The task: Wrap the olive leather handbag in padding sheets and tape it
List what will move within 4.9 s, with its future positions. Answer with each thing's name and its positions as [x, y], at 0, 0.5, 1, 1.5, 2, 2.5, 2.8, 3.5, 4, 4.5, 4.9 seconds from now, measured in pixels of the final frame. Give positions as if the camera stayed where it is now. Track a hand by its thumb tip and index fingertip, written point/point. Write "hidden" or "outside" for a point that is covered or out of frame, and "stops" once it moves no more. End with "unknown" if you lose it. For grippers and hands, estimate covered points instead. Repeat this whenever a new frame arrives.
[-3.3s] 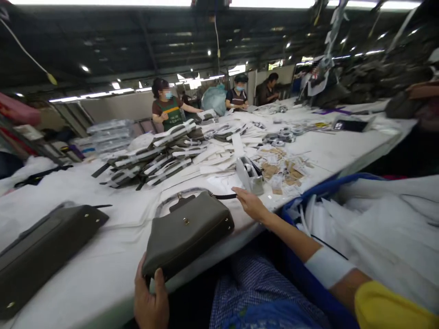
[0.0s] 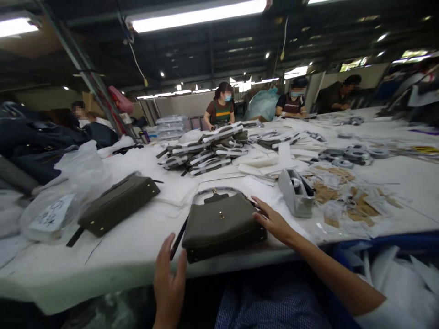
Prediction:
thin white padding sheet: [176, 188] [176, 188] [176, 188] [176, 188] [176, 188] [172, 196] [172, 197] [174, 190] [205, 211] [212, 226] [215, 222]
left hand: [185, 252]/[177, 238] [216, 250]/[214, 221] [207, 248]/[222, 233] [229, 261]/[229, 235] [226, 259]/[226, 234] [228, 254]/[227, 233] [228, 254]/[227, 233] [225, 256]/[225, 231] [225, 254]/[227, 233] [226, 255]/[225, 237] [226, 255]/[227, 238]
right hand: [253, 212]/[251, 196] [246, 249]/[231, 215] [246, 242]/[229, 229] [220, 222]/[216, 221] [174, 199]/[173, 187] [173, 193]/[176, 191] [172, 195]/[175, 191] [181, 173]/[182, 173] [233, 202]/[231, 202] [223, 230]/[221, 217] [230, 231]/[221, 217]

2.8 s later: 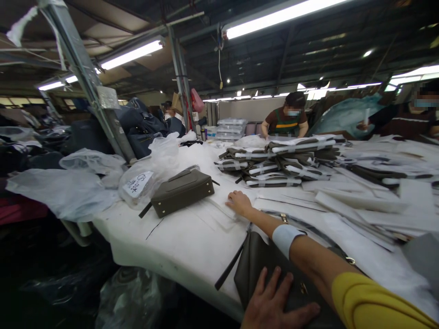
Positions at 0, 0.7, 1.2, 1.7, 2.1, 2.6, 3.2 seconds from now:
olive leather handbag with gold clasp: [298, 285] [300, 288] [302, 290] [295, 283] [290, 274] stops
thin white padding sheet: [229, 207] [237, 202] [294, 259] [293, 284] [295, 278] [305, 284] [325, 289]
left hand: outside/[315, 308] outside/[319, 308] outside/[315, 307] outside/[305, 307] outside/[308, 312] outside/[302, 314] [316, 302]/[316, 276]
right hand: [227, 203]/[230, 200] [246, 183]/[245, 184] [355, 274]/[340, 266] [311, 299]/[300, 270] [317, 305]/[297, 268] [318, 307]/[295, 275] [322, 306]/[299, 271]

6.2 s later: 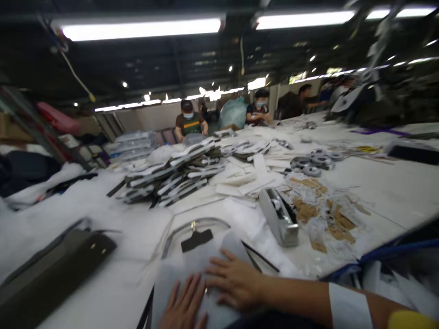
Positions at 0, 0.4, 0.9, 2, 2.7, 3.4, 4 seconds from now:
olive leather handbag with gold clasp: [204, 285] [205, 290] [205, 277] [198, 264] [200, 267] [207, 277] [208, 278]
thin white padding sheet: [204, 281] [205, 283] [204, 270] [198, 263] [202, 263] [212, 280] [210, 278]
left hand: [203, 306]/[211, 281] [199, 311]/[204, 281] [190, 295]/[195, 276] [191, 264]/[182, 269] [194, 265]/[201, 260] [207, 307]/[207, 270] [208, 311]/[206, 273]
right hand: [218, 306]/[203, 285] [219, 298]/[204, 282] [219, 279]/[208, 263] [208, 248]/[214, 249] [209, 251]/[216, 251] [208, 250]/[215, 247] [192, 229]/[192, 224]

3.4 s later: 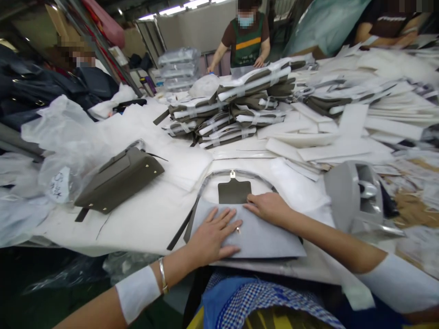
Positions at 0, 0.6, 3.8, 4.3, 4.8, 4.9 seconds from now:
flat white foam pad: hidden hidden [323, 161] [292, 151] [276, 149] [258, 187]
right hand: [245, 204]/[252, 203] [232, 179]/[232, 174] [279, 203]/[273, 192] [306, 142]/[309, 140] [304, 146]/[293, 141] [286, 179]/[273, 172]

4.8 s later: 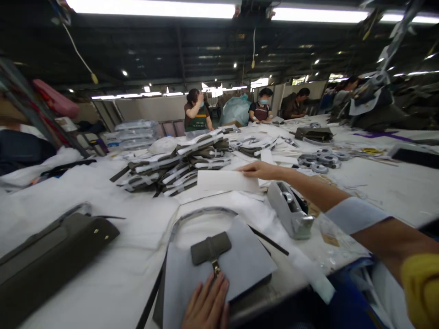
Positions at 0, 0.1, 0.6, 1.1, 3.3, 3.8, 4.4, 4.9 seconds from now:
thin white padding sheet: [219, 270] [217, 267] [209, 276] [209, 270] hidden hidden [208, 275] [213, 265]
flat white foam pad: [228, 181] [223, 213] [212, 253] [208, 274] hidden hidden [223, 273] [225, 264]
rolled white foam piece: hidden hidden hidden hidden hidden hidden outside [237, 321]
left hand: [220, 298]/[228, 280] [222, 301]/[228, 280] [225, 306]/[228, 282] [226, 306]/[227, 284] unknown
right hand: [243, 175]/[237, 174] [240, 200]/[231, 198] [230, 258]/[214, 243] [230, 280]/[213, 270] unknown

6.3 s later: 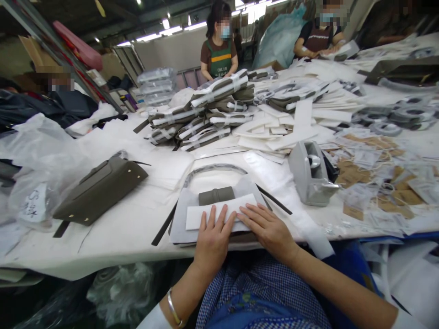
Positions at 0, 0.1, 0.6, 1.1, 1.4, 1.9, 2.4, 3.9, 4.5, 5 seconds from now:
olive leather handbag with gold clasp: [219, 212] [220, 211] [217, 215] [208, 218] [200, 213] [198, 211] hidden [202, 208] [213, 211] [211, 210]
thin white padding sheet: [217, 212] [217, 210] [214, 214] [205, 213] [196, 208] [192, 206] hidden [196, 204] [209, 208] [209, 209]
flat white foam pad: [221, 212] [221, 212] [220, 212] [210, 210] [201, 205] [196, 203] hidden [202, 202] [215, 206] [214, 208]
long translucent wrapping strip: [292, 208] [292, 208] [292, 208] [292, 208] [292, 208] [290, 197] [288, 213] [249, 233] [249, 247] [250, 218]
left hand: [225, 230]/[235, 212] [222, 229]/[236, 212] [224, 229]/[235, 214] [224, 231]/[224, 213] [214, 222]/[210, 208] [208, 219]/[203, 204] unknown
right hand: [252, 224]/[237, 215] [253, 224]/[237, 215] [264, 231]/[267, 210] [247, 226]/[251, 212] [251, 220]/[247, 205] [280, 198]/[278, 199] [273, 196]/[271, 196] [246, 190]/[240, 180] [255, 219]/[240, 210] [240, 202]/[238, 200]

